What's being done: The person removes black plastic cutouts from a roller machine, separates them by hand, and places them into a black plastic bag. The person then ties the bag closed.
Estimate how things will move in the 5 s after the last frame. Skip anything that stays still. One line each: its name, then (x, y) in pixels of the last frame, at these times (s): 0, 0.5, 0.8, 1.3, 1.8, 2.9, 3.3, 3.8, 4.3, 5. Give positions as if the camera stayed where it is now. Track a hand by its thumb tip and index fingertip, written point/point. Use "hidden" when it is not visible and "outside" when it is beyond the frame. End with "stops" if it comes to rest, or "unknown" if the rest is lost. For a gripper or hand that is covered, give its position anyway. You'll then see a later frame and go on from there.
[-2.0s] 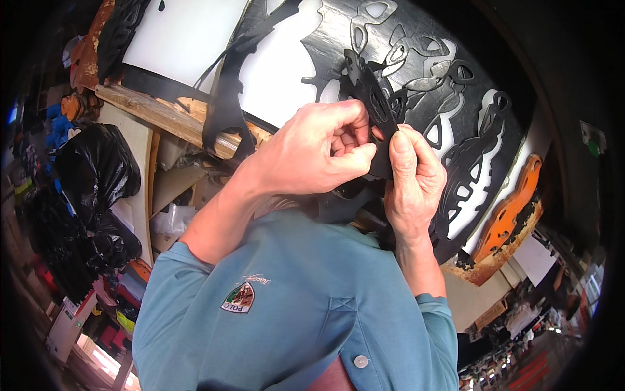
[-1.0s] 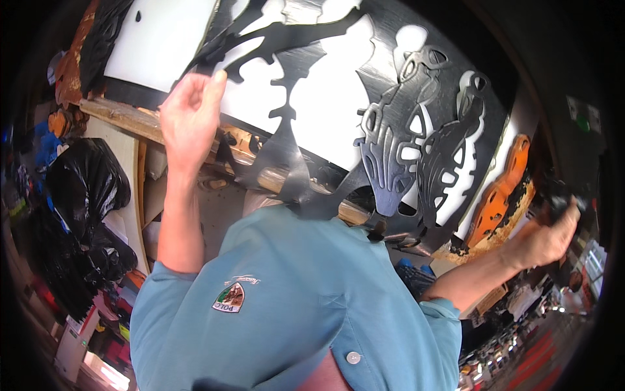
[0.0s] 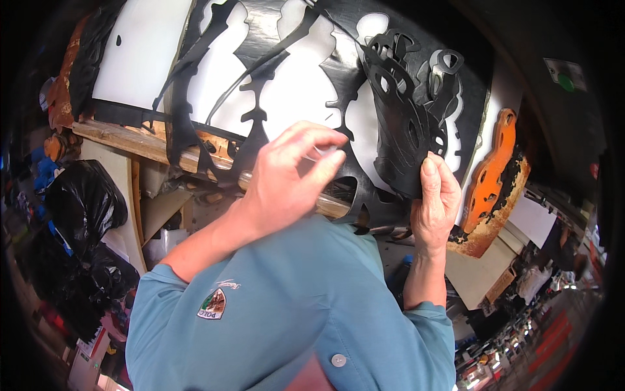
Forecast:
small bunch of black cutouts: (400, 117) (397, 105) (397, 115) (551, 201) (441, 148) (444, 129) (444, 122) (438, 121) (430, 117) (548, 202)
left hand: (341, 157)/(342, 136) (386, 167)/(374, 152) (322, 102)/(329, 108) (242, 60)/(262, 70) (396, 162)/(391, 160) (426, 199)/(420, 160) (424, 180)/(413, 154) (407, 167)/(394, 154) (404, 152)/(392, 144) (316, 67)/(306, 67)
right hand: (419, 163)/(408, 154) (422, 151)/(393, 141) (439, 146)/(420, 131) (560, 222)/(561, 206) (421, 192)/(429, 186) (448, 184)/(429, 167) (453, 180)/(426, 166) (427, 176)/(415, 166) (427, 164)/(413, 154) (558, 255)/(562, 238)

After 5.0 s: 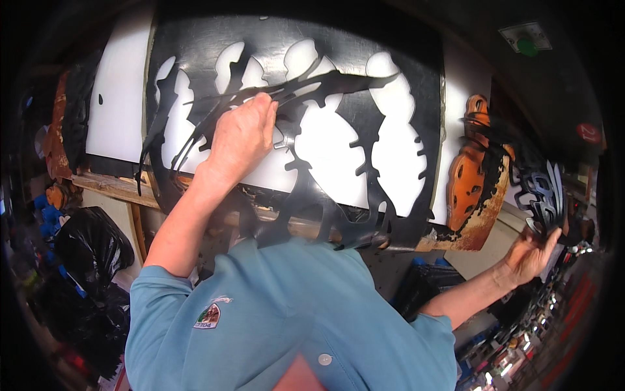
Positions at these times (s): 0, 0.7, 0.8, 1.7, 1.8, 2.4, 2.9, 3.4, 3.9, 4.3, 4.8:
orange cutting die: (469, 168) (469, 168) (469, 168) (469, 168) (469, 168) (469, 168) (469, 168) (487, 148) (472, 142) (476, 147) (465, 157)
small bunch of black cutouts: (535, 186) (335, 133) (330, 137) (246, 204) (179, 167) (100, 104) hidden hidden hidden hidden hidden
large black plastic sheet: (288, 108) (288, 108) (288, 108) (288, 108) (288, 108) (288, 108) (288, 108) (374, 87) (340, 91) (342, 87) (345, 124)
left hand: (274, 110)/(265, 112) (279, 175)/(291, 197) (275, 183)/(291, 194) (182, 228)/(205, 220) (128, 193)/(151, 185) (86, 122)/(94, 117) (85, 97)/(81, 100) (320, 68)/(324, 45) (294, 64)/(299, 41) (296, 67)/(301, 43) (315, 95)/(310, 66)
right hand: (555, 236)/(556, 218) (283, 207)/(282, 189) (279, 227)/(277, 200) (387, 128)/(384, 118) (389, 130)/(385, 120) (407, 147)/(406, 136) (383, 119)/(389, 113) (448, 165)/(479, 157) (430, 169)/(466, 150) (454, 169)/(464, 157) (430, 194)/(471, 166)

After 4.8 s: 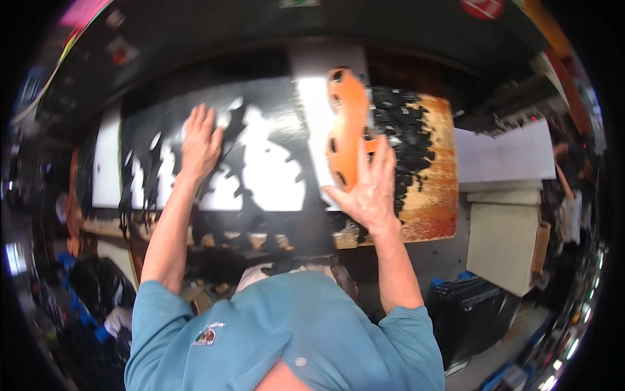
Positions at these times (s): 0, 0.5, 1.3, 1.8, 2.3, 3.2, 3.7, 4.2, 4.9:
orange cutting die: (348, 127) (365, 141) (297, 124) (256, 131) (157, 136) (167, 124) (250, 123) (278, 116) (280, 128)
large black plastic sheet: (220, 142) (210, 154) (198, 147) (181, 153) (195, 144) stops
left hand: (217, 132)/(209, 112) (258, 176)/(244, 148) (232, 205)/(236, 183) (167, 173)/(154, 152) (162, 169)/(150, 146) (162, 143)/(160, 124) (142, 156)/(144, 139) (184, 127)/(180, 104) (235, 128)/(229, 100)
right hand: (334, 182)/(372, 136) (357, 176)/(381, 138) (301, 183)/(317, 134) (258, 185)/(284, 138) (173, 179)/(170, 141) (172, 158)/(181, 122) (249, 185)/(269, 136) (280, 167)/(292, 127) (299, 152)/(311, 130)

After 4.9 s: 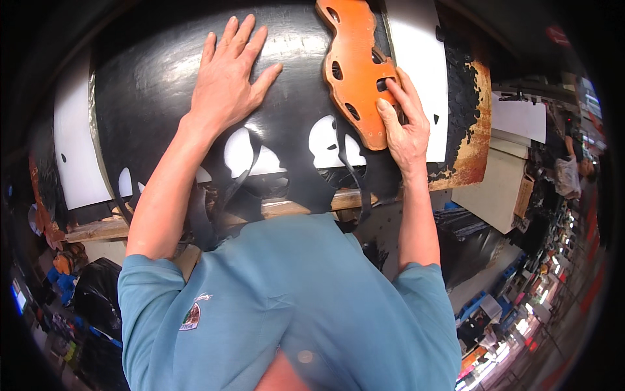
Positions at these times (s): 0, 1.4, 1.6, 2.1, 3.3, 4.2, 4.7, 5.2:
orange cutting die: (357, 70) (360, 76) (370, 61) hidden (346, 80) (400, 61) (459, 88) (434, 92)
sliding press table with white board: (254, 122) (254, 131) (259, 117) (252, 100) (228, 133) (241, 119) stops
left hand: (274, 66)/(263, 28) (272, 196)/(271, 196) (277, 151)/(269, 154) (261, 109)/(249, 114) (250, 190)/(239, 193) (334, 109)/(321, 71) (332, 83)/(319, 64) (354, 77)/(334, 74)
right hand: (377, 101)/(389, 77) (357, 125)/(394, 93) (374, 95)/(404, 67) (426, 73)/(427, 73) (373, 146)/(385, 141) (416, 107)/(410, 64) (444, 133)/(458, 96) (374, 160)/(395, 119)

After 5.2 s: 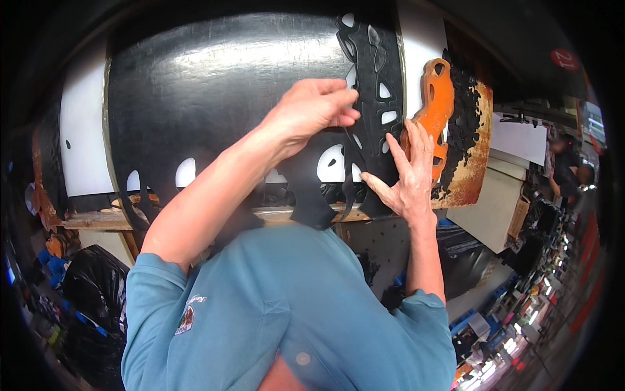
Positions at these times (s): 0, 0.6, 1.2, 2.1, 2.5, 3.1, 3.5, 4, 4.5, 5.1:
orange cutting die: (434, 115) (426, 125) (426, 125) (426, 125) (426, 125) (429, 113) (437, 126) (414, 92) (425, 102) (187, 185)
single black lattice cutout: (369, 103) (408, 83) (339, 89) (318, 86) (275, 116) (142, 117) (140, 111) (159, 109) (127, 126) (55, 178)
left hand: (359, 96)/(340, 90) (355, 92)/(356, 85) (311, 129)/(324, 109) (303, 133)/(314, 125) (223, 151)/(232, 140) (118, 156)/(122, 148) (123, 154)/(124, 145) (141, 144)/(146, 136) (89, 156)/(95, 146) (54, 193)/(54, 189)
right hand: (372, 175)/(395, 138) (432, 126)/(422, 127) (318, 147)/(351, 96) (346, 108)/(326, 122) (470, 89)/(450, 85) (396, 159)/(444, 130) (427, 155)/(455, 124) (416, 118)/(431, 103) (441, 118)/(453, 111) (94, 167)/(81, 151)

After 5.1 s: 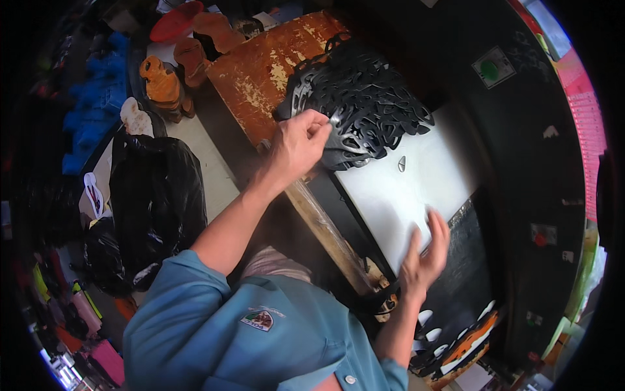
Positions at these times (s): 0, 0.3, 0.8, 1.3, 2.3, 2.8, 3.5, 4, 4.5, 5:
thick stack of black cutouts: (361, 106) (352, 102) (358, 102) (356, 97) (358, 105) (366, 102) (386, 63) (411, 59) (392, 74) (364, 74)
left hand: (326, 125)/(322, 118) (304, 96)/(281, 78) (325, 95)/(313, 98) (330, 130)/(295, 90) (356, 138)/(326, 108) (356, 102)/(362, 77) (351, 86)/(345, 25) (394, 52)/(391, 24) (370, 117)/(380, 61) (320, 115)/(345, 69)
right hand: (415, 233)/(429, 218) (336, 139)/(358, 112) (350, 136)/(364, 112) (350, 136)/(366, 108) (364, 137)/(384, 109) (386, 117)/(370, 39) (406, 87)/(412, 44) (431, 51)/(446, 37) (407, 84)/(423, 69) (368, 118)/(401, 46)

